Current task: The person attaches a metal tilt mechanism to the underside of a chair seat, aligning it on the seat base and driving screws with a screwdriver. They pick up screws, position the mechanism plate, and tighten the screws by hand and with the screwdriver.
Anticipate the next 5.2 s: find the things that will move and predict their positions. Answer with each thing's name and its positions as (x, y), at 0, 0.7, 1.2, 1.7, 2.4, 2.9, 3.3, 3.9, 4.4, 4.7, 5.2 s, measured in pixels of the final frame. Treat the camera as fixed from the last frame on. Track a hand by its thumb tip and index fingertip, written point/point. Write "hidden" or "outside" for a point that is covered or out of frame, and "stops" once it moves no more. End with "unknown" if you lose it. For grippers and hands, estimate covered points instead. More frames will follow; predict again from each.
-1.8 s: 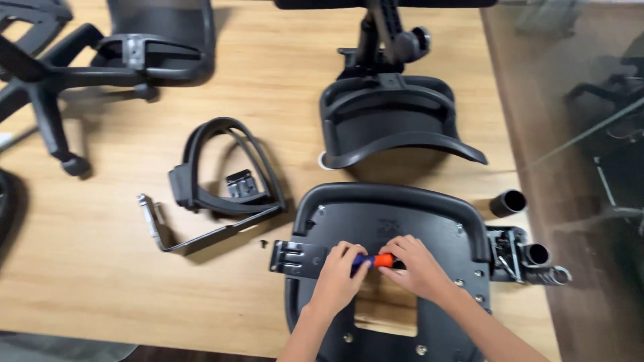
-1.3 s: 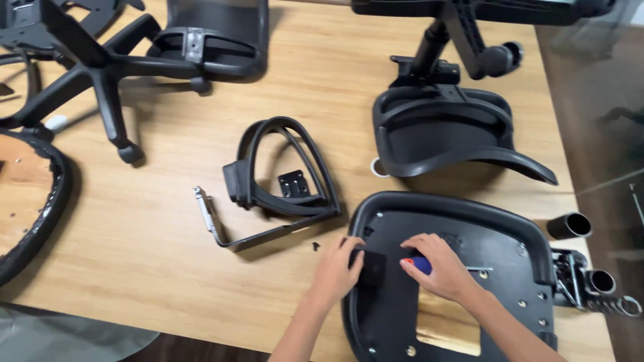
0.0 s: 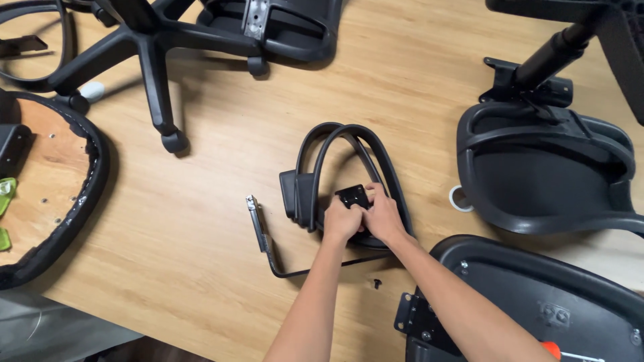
black metal mounting bracket: (353, 198) (491, 240) outside outside outside outside outside outside outside outside outside
left hand: (355, 205)/(346, 198) (453, 218)/(438, 209) outside outside outside outside outside outside outside outside outside
right hand: (357, 208)/(368, 186) (465, 212)/(465, 196) outside outside outside outside outside outside outside outside outside

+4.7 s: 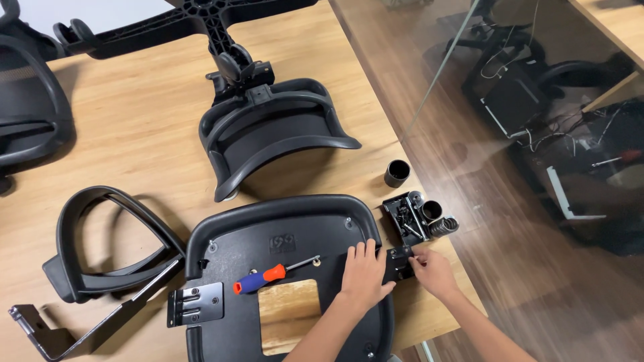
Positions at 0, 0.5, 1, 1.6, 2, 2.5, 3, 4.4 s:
black metal mounting bracket: (399, 263) (405, 263) (416, 261) (424, 262) (426, 266) (416, 272) stops
small dark screw: hidden hidden hidden hidden hidden (404, 210) (388, 229) (358, 249)
left hand: (392, 285)/(379, 251) (393, 285)/(383, 254) (394, 274)/(391, 265) (404, 266)/(409, 252) (407, 268)/(407, 261) (411, 255)/(408, 249) (388, 234)/(387, 226) (365, 253)/(366, 241)
right hand: (411, 259)/(412, 255) (414, 227)/(416, 218) (410, 228)/(412, 216) (413, 222)/(414, 212) (409, 211)/(409, 203) (401, 209)/(402, 208) (389, 230)/(381, 232) (396, 223)/(398, 221)

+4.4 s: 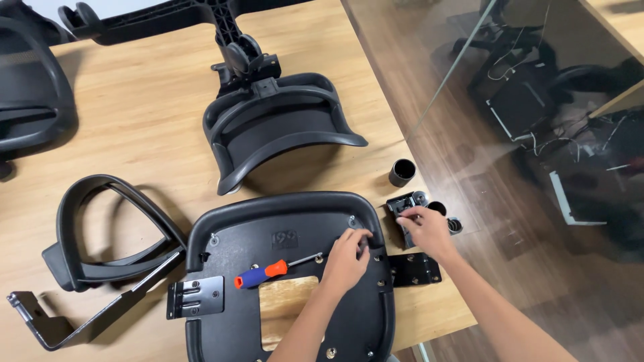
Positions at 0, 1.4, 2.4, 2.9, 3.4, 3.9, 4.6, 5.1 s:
right hand: (400, 221)/(402, 219) (414, 236)/(415, 229) (413, 226)/(413, 219) (423, 231)/(422, 225) (428, 230)/(422, 223) (418, 227)/(423, 226) (378, 235)/(379, 225) (379, 237)/(379, 231)

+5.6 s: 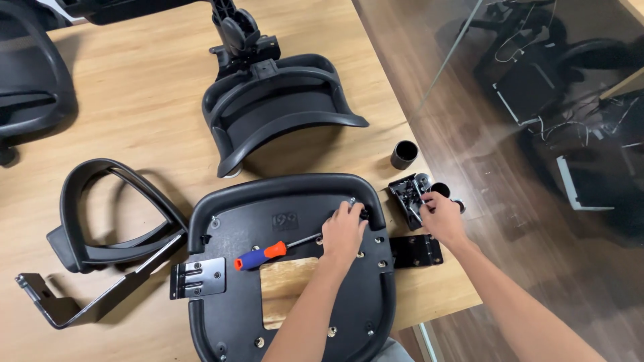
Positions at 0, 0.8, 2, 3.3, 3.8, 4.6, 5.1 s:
black metal mounting bracket: (416, 251) (416, 251) (411, 257) (371, 266) (376, 261) (376, 257) (376, 255)
small dark screw: hidden hidden (338, 251) (356, 266) (357, 261) hidden hidden
left hand: (366, 223)/(361, 208) (362, 216)/(361, 206) (353, 246)/(349, 242) (353, 259)/(358, 256) (356, 251)/(360, 250) (357, 253)/(358, 249) (362, 253)/(357, 251)
right hand: (423, 207)/(423, 199) (408, 190)/(409, 187) (410, 270)/(408, 245) (378, 286)/(370, 246) (374, 282)/(366, 243) stops

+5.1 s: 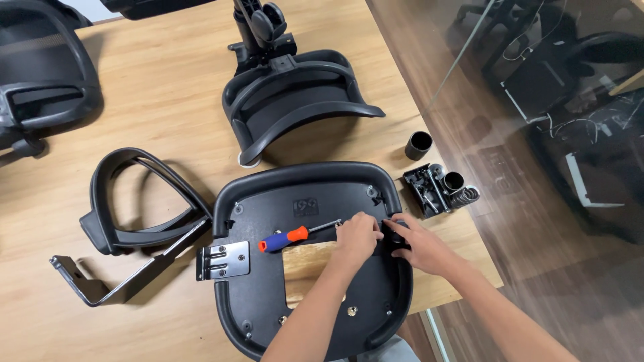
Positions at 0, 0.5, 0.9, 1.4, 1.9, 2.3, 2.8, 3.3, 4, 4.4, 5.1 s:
blue and orange screwdriver: (293, 236) (293, 236) (293, 236) (293, 236) (293, 236) (300, 240) (350, 212) (368, 232) (373, 234) stops
left hand: (380, 235)/(375, 233) (383, 234)/(380, 233) (377, 237)/(377, 234) (377, 247)/(379, 239) (375, 250)/(374, 236) (306, 249)/(296, 226) (356, 221)/(352, 204) (370, 238)/(369, 224) (378, 240)/(373, 225) stops
right hand: (396, 257)/(384, 220) (393, 258)/(383, 224) (390, 250)/(381, 227) (292, 253)/(281, 236) (387, 247)/(381, 229) (391, 255)/(387, 227) (390, 255)/(389, 225) (388, 257)/(389, 228) stops

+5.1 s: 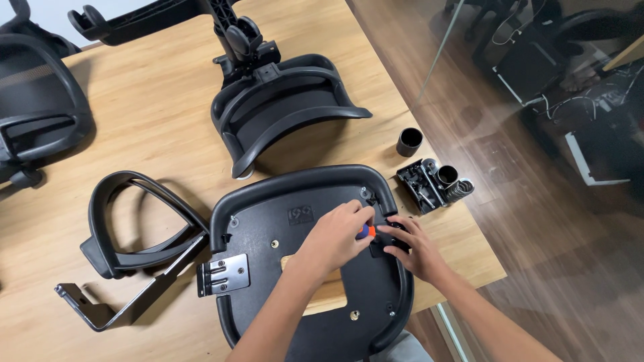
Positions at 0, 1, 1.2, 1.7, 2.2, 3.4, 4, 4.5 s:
blue and orange screwdriver: (367, 231) (395, 234) (402, 230) (398, 225) (401, 221) (392, 223) (400, 223) (391, 216)
black metal mounting bracket: (387, 242) (404, 242) (404, 243) (401, 244) (403, 244) (404, 245) (405, 248) (400, 245)
left hand: (370, 238)/(366, 224) (395, 249)/(397, 213) (408, 247)/(405, 215) (389, 241)/(419, 211) (397, 229)/(419, 217) (416, 223)/(411, 221) (422, 232)/(419, 220) (409, 225)/(410, 207)
right hand: (386, 251)/(381, 228) (391, 250)/(390, 246) (395, 251)/(392, 239) (389, 250)/(391, 228) (391, 251)/(394, 231) (390, 250)/(390, 225) (391, 250)/(392, 230) (387, 252)/(390, 231)

